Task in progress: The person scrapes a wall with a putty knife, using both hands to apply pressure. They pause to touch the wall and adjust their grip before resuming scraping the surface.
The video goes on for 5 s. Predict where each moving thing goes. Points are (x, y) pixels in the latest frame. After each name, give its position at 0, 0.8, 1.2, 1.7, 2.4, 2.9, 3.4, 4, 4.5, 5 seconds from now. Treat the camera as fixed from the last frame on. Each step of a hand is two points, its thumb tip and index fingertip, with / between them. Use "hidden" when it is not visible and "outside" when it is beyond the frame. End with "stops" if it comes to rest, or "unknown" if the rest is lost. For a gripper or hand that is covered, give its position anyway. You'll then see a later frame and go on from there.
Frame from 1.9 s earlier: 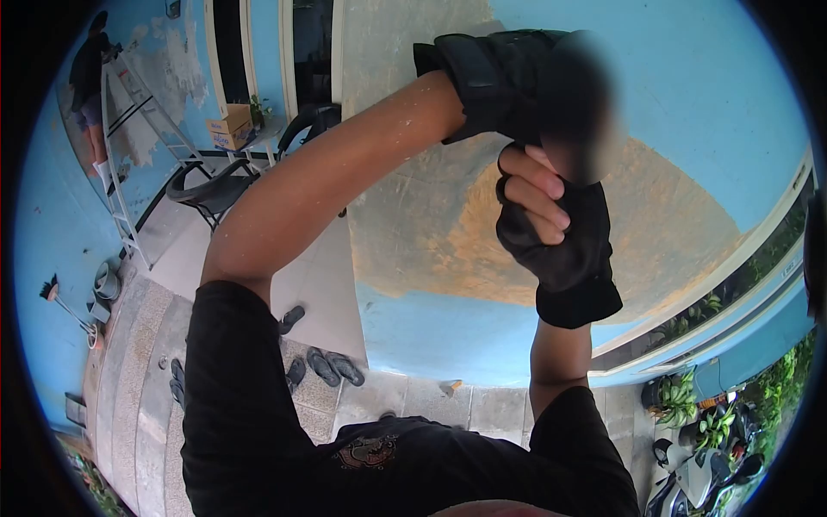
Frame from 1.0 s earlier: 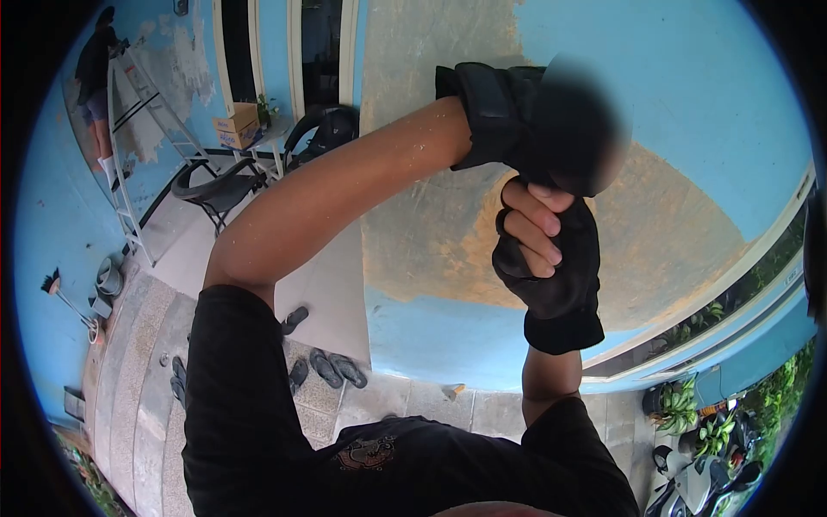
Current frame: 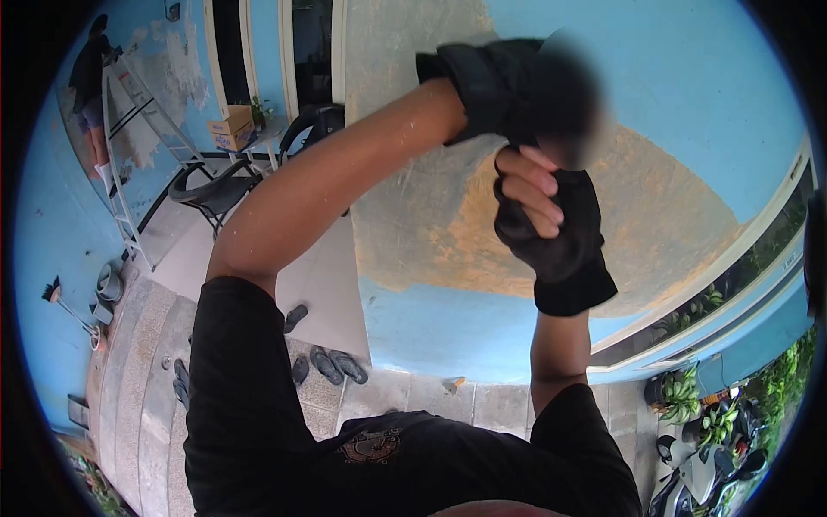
putty knife with dark handle: hidden hidden hidden (498, 274) (529, 138) (539, 108) (544, 114) (538, 123) (528, 113) (521, 89)
left hand: (590, 119)/(565, 121) (599, 131)/(573, 134) (600, 123)/(574, 127) (474, 248)/(486, 245) (522, 93)/(558, 136) (515, 67)/(544, 102) (519, 71)/(544, 103) (517, 67)/(534, 97) (506, 58)/(524, 89) (503, 50)/(521, 77)
right hand: (532, 144)/(553, 174) (556, 156)/(577, 188) (558, 152)/(583, 186) (505, 303)/(494, 281) (551, 196)/(546, 193) (559, 156)/(575, 160) (558, 155)/(579, 159) (549, 157)/(566, 154) (538, 152)/(560, 151) (536, 136)/(557, 128)

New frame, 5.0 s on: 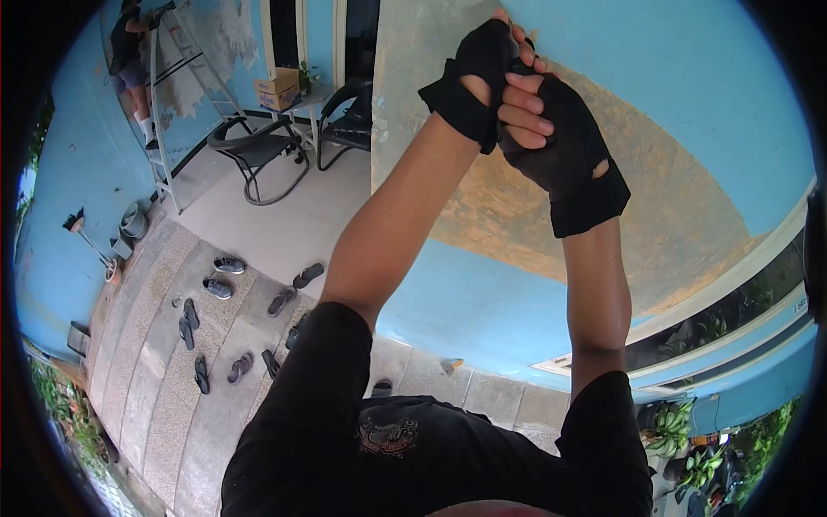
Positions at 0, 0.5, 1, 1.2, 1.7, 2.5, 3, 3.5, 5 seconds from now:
putty knife with dark handle: (513, 49) (514, 57) (533, 72) (532, 66) (519, 51) (526, 68) (535, 82) (516, 68) (533, 319)
left hand: (504, 21)/(520, 44) (509, 26)/(524, 51) (523, 37)/(538, 63) (511, 32)/(531, 57) (503, 18)/(521, 42) (518, 33)/(533, 61) (525, 45)/(539, 73) (498, 36)/(514, 60) (492, 381)/(516, 360)
right hand: (520, 82)/(538, 76) (521, 89)/(534, 82) (546, 102)/(558, 93) (545, 99)/(558, 90) (534, 86)/(548, 76) (536, 97)/(549, 83) (538, 114)/(555, 104) (519, 97)/(537, 89) (512, 351)/(529, 324)

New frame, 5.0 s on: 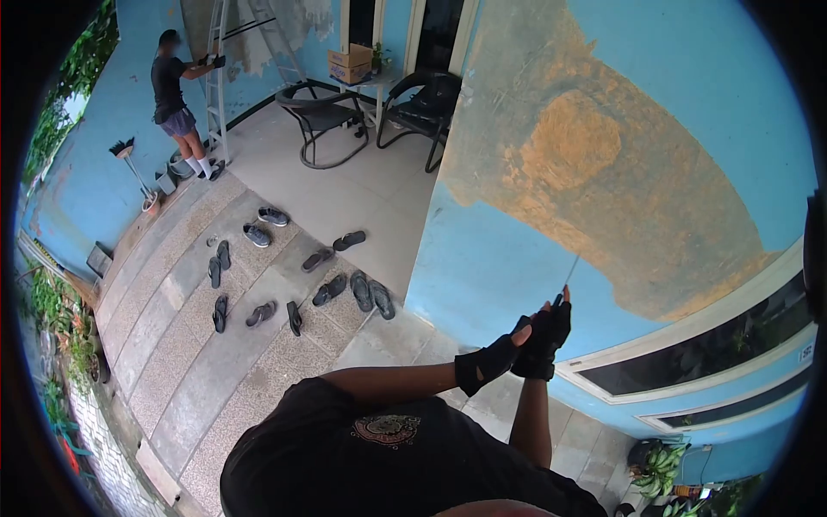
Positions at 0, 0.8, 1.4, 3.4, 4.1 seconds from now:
putty knife with dark handle: (567, 282) (476, 343) (484, 419) hidden (568, 34)
left hand: (527, 323)/(548, 316) (419, 348)/(447, 344) (420, 446)/(446, 439) (538, 137)/(551, 126) (590, 91)/(599, 93)
right hand: (545, 308)/(563, 287) (451, 364)/(473, 346) (456, 434)/(479, 419) (527, 145)/(525, 145) (551, 85)/(555, 99)

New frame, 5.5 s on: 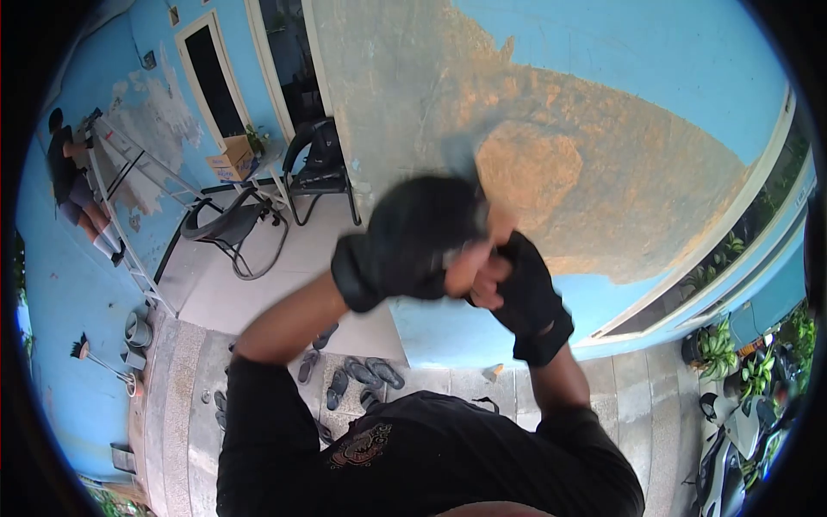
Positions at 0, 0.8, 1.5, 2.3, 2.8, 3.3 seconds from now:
putty knife with dark handle: hidden (532, 349) (473, 436) (633, 412) (626, 379) (586, 319)
left hand: (474, 236)/(492, 224) (460, 418)/(483, 412) (436, 500)/(453, 489) (588, 478)/(607, 466) (586, 442)/(601, 433) (520, 368)/(536, 364)
right hand: (486, 254)/(487, 231) (514, 384)/(526, 347) (468, 470)/(472, 429) (622, 443)/(626, 409) (618, 408)/(619, 377) (573, 352)/(576, 323)

